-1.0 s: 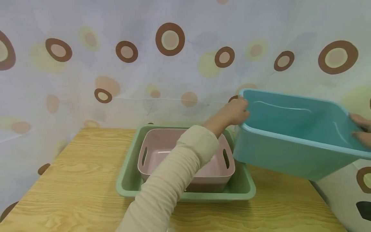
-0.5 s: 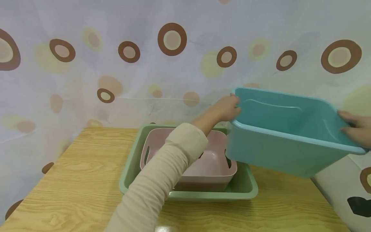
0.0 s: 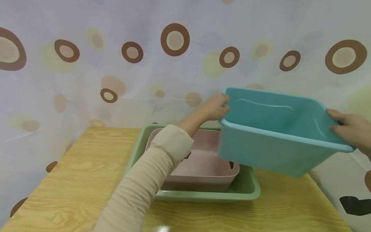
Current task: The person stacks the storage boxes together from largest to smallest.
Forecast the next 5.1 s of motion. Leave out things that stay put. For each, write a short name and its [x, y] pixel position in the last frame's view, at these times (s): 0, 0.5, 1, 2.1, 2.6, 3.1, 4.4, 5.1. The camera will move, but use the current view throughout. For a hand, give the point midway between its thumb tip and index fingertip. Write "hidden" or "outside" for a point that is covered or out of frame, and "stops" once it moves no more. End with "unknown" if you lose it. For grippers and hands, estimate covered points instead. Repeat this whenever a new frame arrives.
blue plastic storage box: [281, 131] [267, 131] [250, 130] [220, 130] [207, 130] [200, 134] [195, 142] [193, 145]
left hand: [229, 108] [218, 105] [199, 108] [176, 103] [165, 104] [160, 110] [159, 125] [159, 130]

